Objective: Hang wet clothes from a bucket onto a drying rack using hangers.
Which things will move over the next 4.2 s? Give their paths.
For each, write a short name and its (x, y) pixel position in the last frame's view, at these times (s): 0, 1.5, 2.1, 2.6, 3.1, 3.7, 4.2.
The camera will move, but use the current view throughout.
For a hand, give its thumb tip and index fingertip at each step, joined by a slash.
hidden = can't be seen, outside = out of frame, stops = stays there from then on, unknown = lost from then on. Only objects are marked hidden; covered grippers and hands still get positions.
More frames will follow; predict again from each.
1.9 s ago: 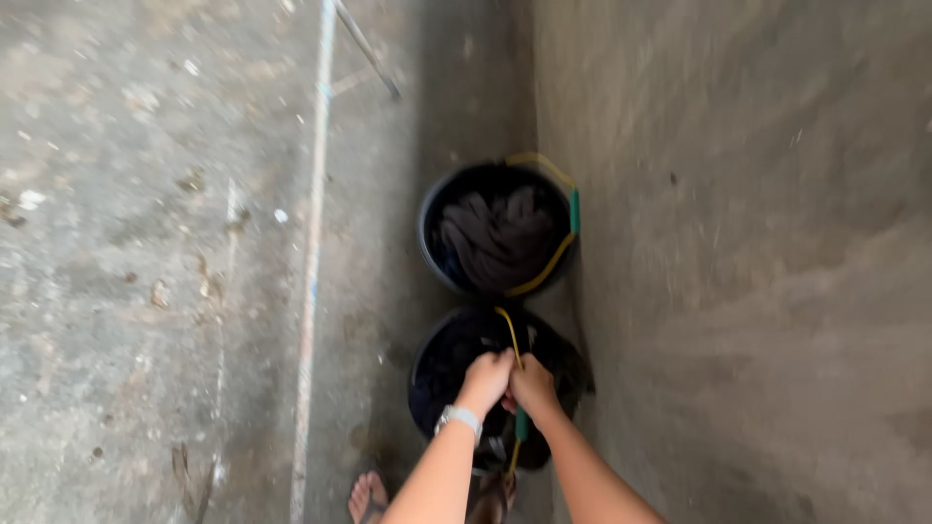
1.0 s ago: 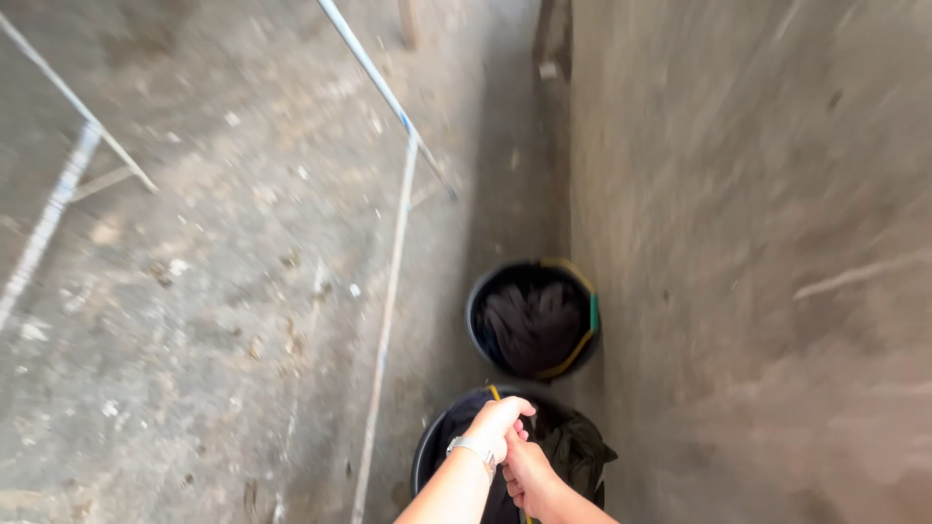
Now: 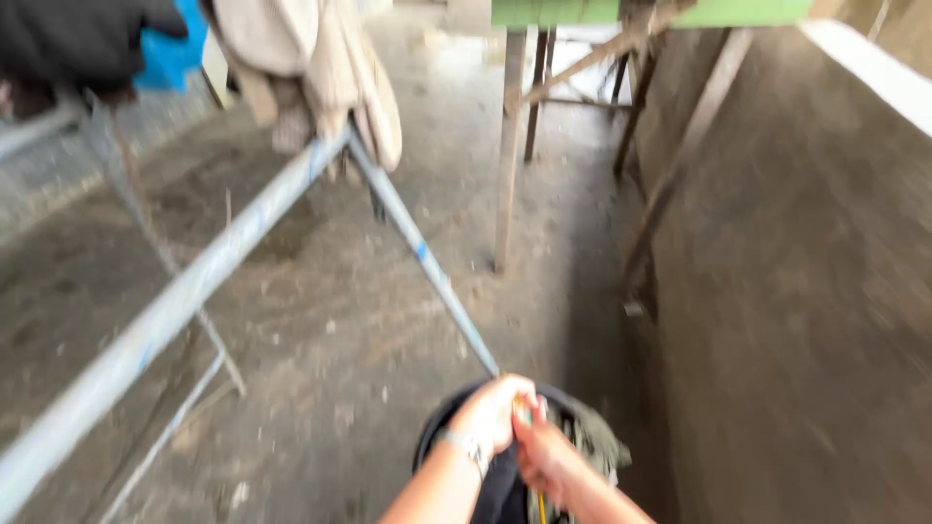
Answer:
black bucket with yellow handle: (521, 466) (520, 434) (530, 438) (525, 448) (508, 460) (523, 462) (528, 459)
olive green t-shirt: (590, 448) (564, 421) (575, 421) (573, 421) (559, 427) (571, 428) (575, 427)
black printed t-shirt: (495, 488) (489, 440) (498, 437) (496, 452) (480, 464) (501, 463) (503, 460)
left hand: (530, 392)/(528, 402) (442, 464)/(427, 460) (453, 462)/(432, 455) (453, 486)/(437, 494) (438, 490)/(428, 495) (455, 488)/(444, 491) (462, 483)/(453, 492)
right hand: (517, 414)/(524, 444) (565, 372)/(577, 378) (604, 396)/(612, 408) (599, 396)/(609, 413) (632, 464)/(633, 455) (608, 448)/(609, 438) (617, 449)/(611, 447)

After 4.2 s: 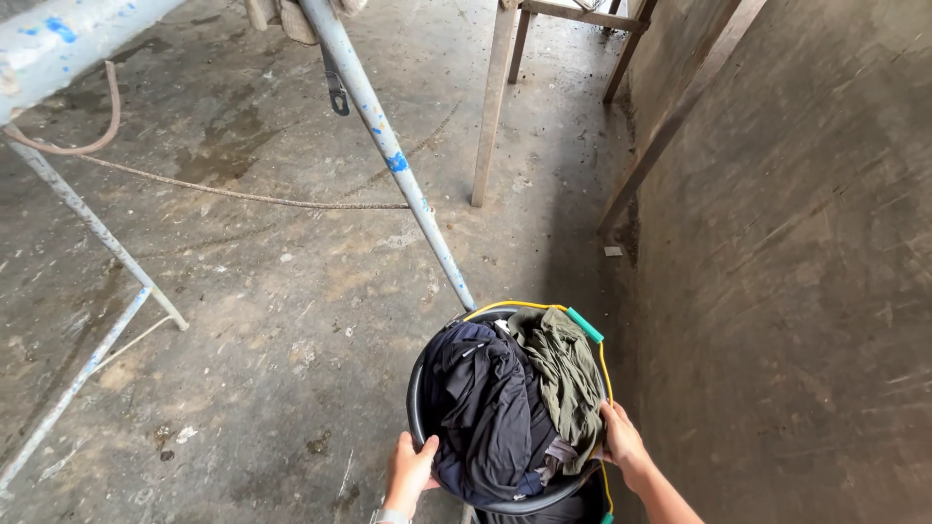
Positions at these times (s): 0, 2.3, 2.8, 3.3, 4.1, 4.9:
olive green t-shirt: (562, 378) (562, 413) (555, 419) (549, 413) (532, 334) (573, 143)
black printed t-shirt: (482, 410) (477, 407) (468, 406) (465, 395) (429, 371) hidden
left hand: (437, 434)/(426, 443) (411, 397)/(398, 415) (404, 388)/(391, 398) (406, 384)/(386, 381) (504, 404)/(489, 331) outside

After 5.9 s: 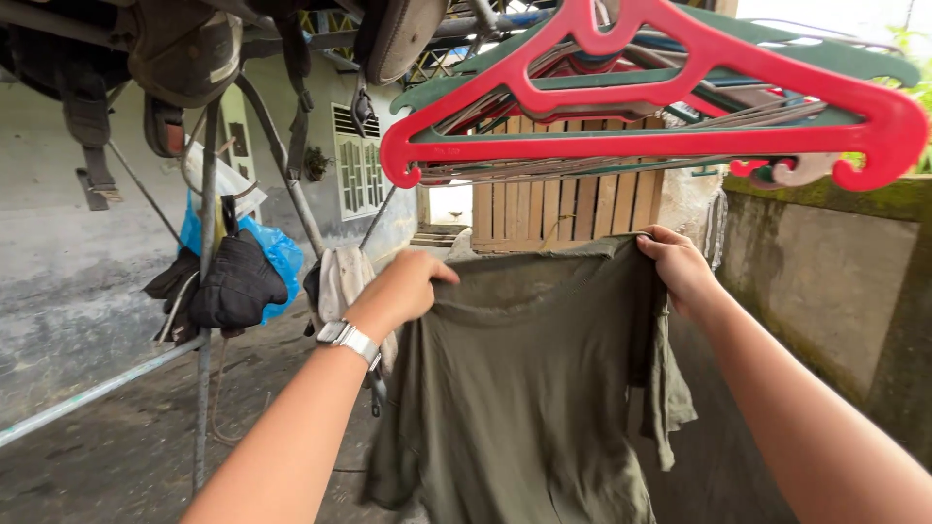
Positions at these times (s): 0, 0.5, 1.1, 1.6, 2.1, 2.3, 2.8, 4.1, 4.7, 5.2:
olive green t-shirt: (524, 386) (518, 404) (540, 349) (443, 327) (484, 391) (515, 415) (505, 336) (272, 449) outside hidden
red plastic hanger: (633, 105) (633, 105) (633, 105) (634, 28) hidden hidden hidden hidden hidden hidden
mint green plastic hanger: (633, 76) (633, 76) (633, 76) (633, 76) (633, 76) (633, 76) (621, 77) (304, 223) outside outside
left hand: (416, 286)/(452, 278) (452, 249)/(471, 242) (448, 160)/(470, 154) (458, 124)/(469, 118) (518, 227)/(520, 223) (500, 224)/(508, 215) (486, 159)/(493, 140) (227, 236)/(239, 208) unknown
right hand: (640, 236)/(630, 234) (634, 277)/(623, 273) (667, 207)/(667, 184) (682, 22)/(669, 33) (571, 264)/(566, 240) (609, 199)/(612, 182) (620, 72)/(638, 23) (330, 284)/(352, 280) outside outside

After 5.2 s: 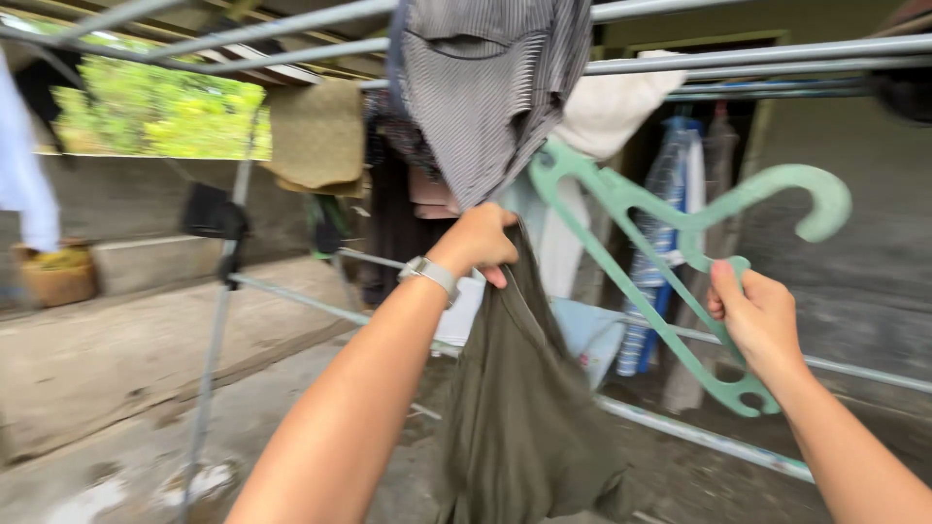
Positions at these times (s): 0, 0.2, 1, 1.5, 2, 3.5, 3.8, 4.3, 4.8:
olive green t-shirt: (524, 400) (477, 404) (380, 433) (273, 409) (261, 377) (144, 321) (113, 262) (82, 214) (91, 206)
mint green plastic hanger: (663, 269) (580, 281) (435, 215) (257, 286) (214, 235) (90, 168) (59, 108) (16, 63) (56, 57)
left hand: (505, 255)/(515, 218) (496, 265)/(498, 237) (350, 255)/(348, 225) (35, 272)/(62, 248) (102, 263)/(65, 249) outside outside outside outside
right hand: (706, 278)/(700, 298) (635, 271)/(631, 256) (455, 250)/(468, 233) (307, 287)/(297, 273) (236, 205)/(217, 198) (254, 181)/(243, 192) (221, 130)/(219, 114) (168, 84)/(178, 88) (191, 81)/(194, 84)

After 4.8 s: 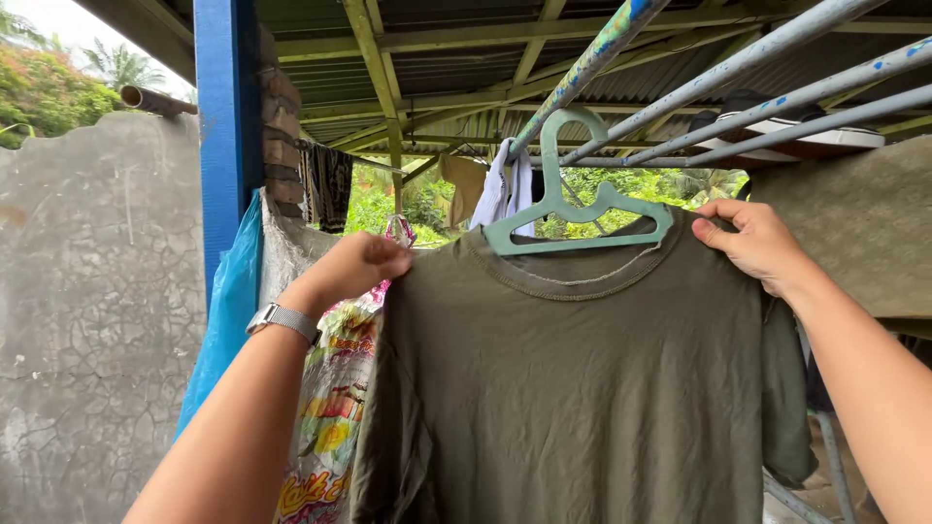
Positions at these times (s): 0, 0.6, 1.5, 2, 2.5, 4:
olive green t-shirt: (575, 386) (551, 359) (573, 352) (579, 438) (579, 438) hidden
mint green plastic hanger: (575, 226) (533, 206) (550, 190) (587, 235) hidden hidden
left hand: (409, 269)/(411, 257) (451, 225)/(420, 232) (473, 210)/(444, 193) (652, 273)/(625, 219) outside unknown
right hand: (690, 226)/(690, 229) (642, 198)/(645, 201) (658, 192)/(663, 179) (764, 256)/(787, 192) outside unknown

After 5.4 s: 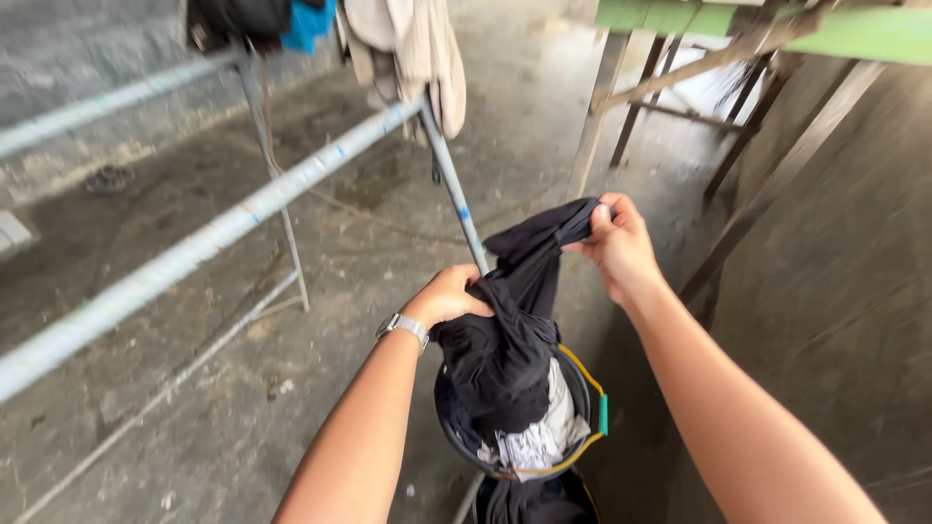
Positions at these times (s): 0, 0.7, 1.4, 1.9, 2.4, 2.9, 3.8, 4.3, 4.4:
black printed t-shirt: (510, 320) (599, 209) (549, 219) (639, 170) (654, 181) (721, 170) (525, 64) (478, 82) (494, 92)
left hand: (491, 314)/(485, 291) (567, 159)/(549, 120) outside outside outside outside outside outside outside
right hand: (598, 204)/(591, 205) outside (575, 55)/outside outside outside outside unknown

